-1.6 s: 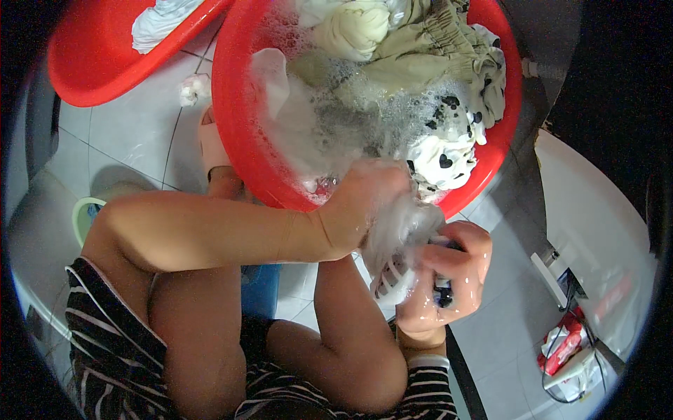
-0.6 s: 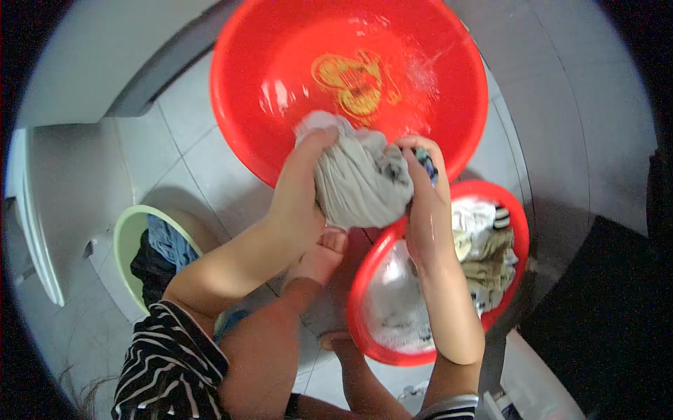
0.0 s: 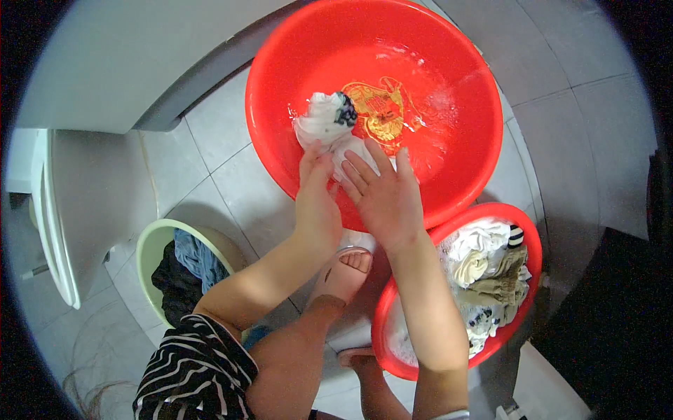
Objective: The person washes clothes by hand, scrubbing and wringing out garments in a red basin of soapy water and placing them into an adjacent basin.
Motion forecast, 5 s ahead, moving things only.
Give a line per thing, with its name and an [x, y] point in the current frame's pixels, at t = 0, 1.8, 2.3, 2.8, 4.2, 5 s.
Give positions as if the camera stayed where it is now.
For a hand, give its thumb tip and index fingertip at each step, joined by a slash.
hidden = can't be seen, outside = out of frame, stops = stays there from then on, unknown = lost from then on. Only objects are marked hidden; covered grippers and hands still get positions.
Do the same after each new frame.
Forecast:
white garment with dark blue patterned trim: [326, 120] [349, 149] stops
white T-shirt with small dark logo: hidden [398, 295] [444, 321] [421, 297] [415, 307] [460, 359]
left hand: [322, 160]/[314, 145] [394, 308]/[412, 292] [447, 321]/[464, 299] [419, 297]/[424, 278] [419, 296]/[437, 283] [404, 331]/[420, 304]
right hand: [403, 150]/[362, 145] [409, 334]/[413, 324] [433, 341]/[453, 328] [411, 305]/[436, 292] [417, 313]/[446, 301] [485, 378]/[486, 365]

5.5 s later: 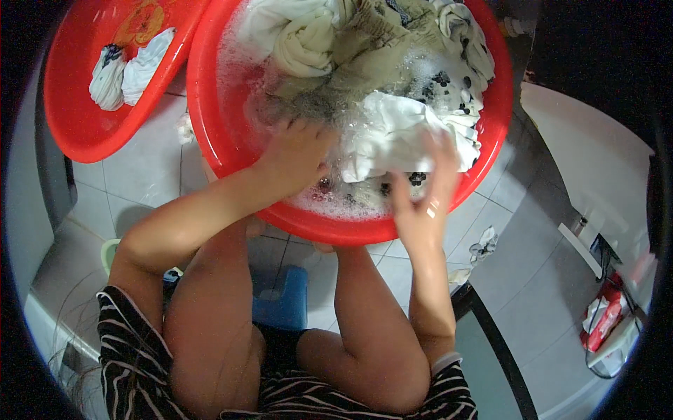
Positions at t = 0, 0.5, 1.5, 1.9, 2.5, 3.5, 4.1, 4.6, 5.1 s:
white T-shirt with small dark logo: [394, 136] [412, 163] [365, 149] [389, 187] [367, 134] [385, 171] [401, 161] [356, 145] [364, 145]
left hand: [323, 168]/[329, 136] [268, 141]/[270, 127] [306, 163]/[318, 133] [309, 232]/[339, 196] [342, 138]/[348, 118] [297, 124]/[311, 118] [340, 174]/[350, 135] [343, 128]/[335, 107] [336, 106]/[340, 96]
right hand: [394, 171]/[425, 132] [476, 237]/[499, 207] [431, 143]/[423, 138] [489, 192]/[479, 176] [349, 134]/[366, 104] [462, 209]/[465, 178] [440, 163]/[446, 143] [368, 139]/[388, 128] [400, 132]/[408, 122]

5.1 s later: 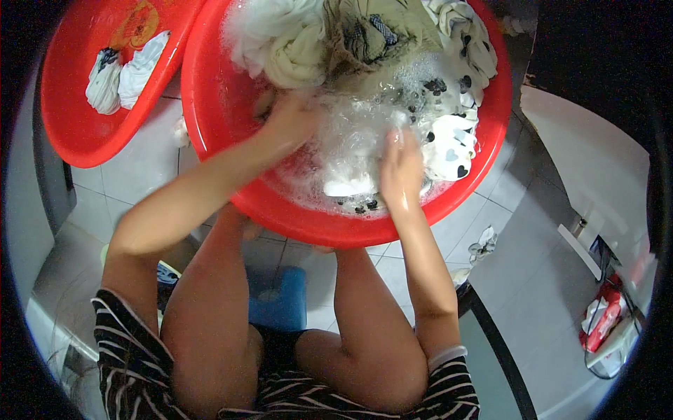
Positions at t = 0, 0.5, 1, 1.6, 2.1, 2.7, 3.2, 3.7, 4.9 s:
white T-shirt with small dark logo: [352, 147] [332, 157] [357, 143] [335, 128] [326, 134] [344, 137] [333, 150] [346, 140] hidden
left hand: [323, 109]/[327, 98] [327, 153]/[330, 131] [242, 116]/[264, 94] [315, 139]/[294, 118] [306, 163]/[303, 151] [214, 119]/[245, 102] [322, 121]/[312, 111] [342, 131]/[346, 107] unknown
right hand: [389, 133]/[396, 122] [360, 208]/[366, 185] [465, 176]/[455, 154] [346, 129]/[367, 111] [342, 166]/[359, 127] [469, 190]/[464, 175] [346, 141]/[371, 108] [355, 133]/[362, 107] unknown

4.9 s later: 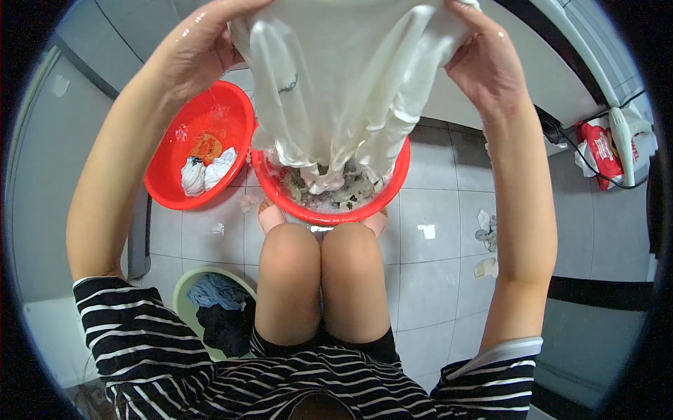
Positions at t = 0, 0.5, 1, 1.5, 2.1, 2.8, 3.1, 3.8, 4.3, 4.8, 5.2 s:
white T-shirt with small dark logo: [342, 79] [317, 164] [315, 188] [323, 166] [333, 171] [317, 186] [305, 173] [328, 167] [321, 188] [329, 163] [324, 191]
left hand: outside/[265, 1] [296, 155]/[298, 141] [309, 178]/[302, 166] [313, 142]/[304, 146] [322, 173]/[323, 158] [317, 180]/[322, 170] [345, 171]/[343, 164] [314, 160]/[310, 152] [319, 174]/[316, 172] [308, 157]/[309, 142] [319, 183]/[321, 177]
right hand: outside [347, 164]/[348, 150] [325, 177]/[334, 168] [339, 159]/[337, 160] [356, 166]/[348, 162] [330, 178]/[332, 169] [337, 155]/[329, 160] [352, 152]/[353, 154] [333, 181]/[330, 170] [358, 152]/[355, 159] [333, 174]/[336, 169]

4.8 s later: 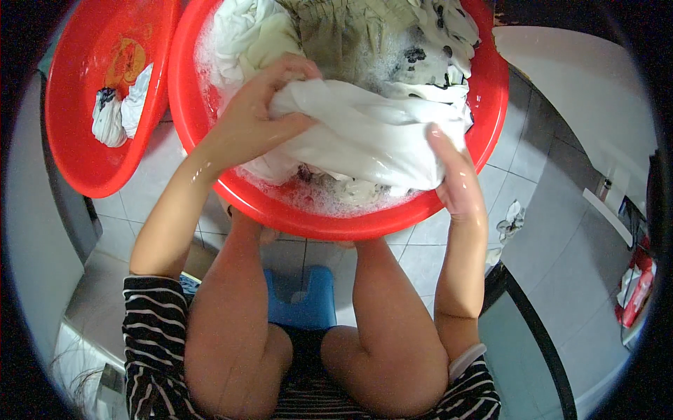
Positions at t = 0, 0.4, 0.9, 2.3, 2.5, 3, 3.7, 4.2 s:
white T-shirt with small dark logo: [357, 131] [330, 140] [310, 151] [338, 124] [331, 128] [305, 137] [326, 156] [321, 130]
left hand: [307, 115]/[318, 67] [324, 124]/[328, 108] [354, 136]/[356, 120] [318, 117]/[320, 93] [322, 120]/[324, 91] [306, 108]/[319, 95] [358, 148]/[358, 128] [333, 112]/[335, 85]
right hand: [430, 125]/[412, 120] [353, 112]/[361, 100] [363, 110]/[341, 107] [385, 103]/[380, 96] [396, 116]/[396, 102] [336, 102]/[339, 98] [379, 97]/[356, 103] [336, 119]/[351, 90]

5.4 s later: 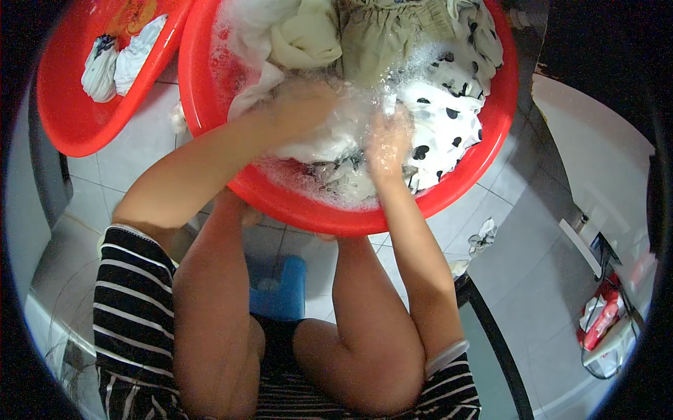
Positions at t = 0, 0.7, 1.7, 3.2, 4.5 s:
white T-shirt with small dark logo: [331, 126] [332, 144] [356, 119] [417, 169] [330, 102]
left hand: [337, 121]/[345, 104] [360, 128]/[370, 114] [324, 93]/[327, 82] [295, 152]/[320, 86] [322, 80]/[328, 63]
right hand: [378, 110]/[375, 101] [389, 109]/[364, 107] [431, 118]/[424, 107] [521, 211]/[510, 155] [360, 112]/[371, 102]

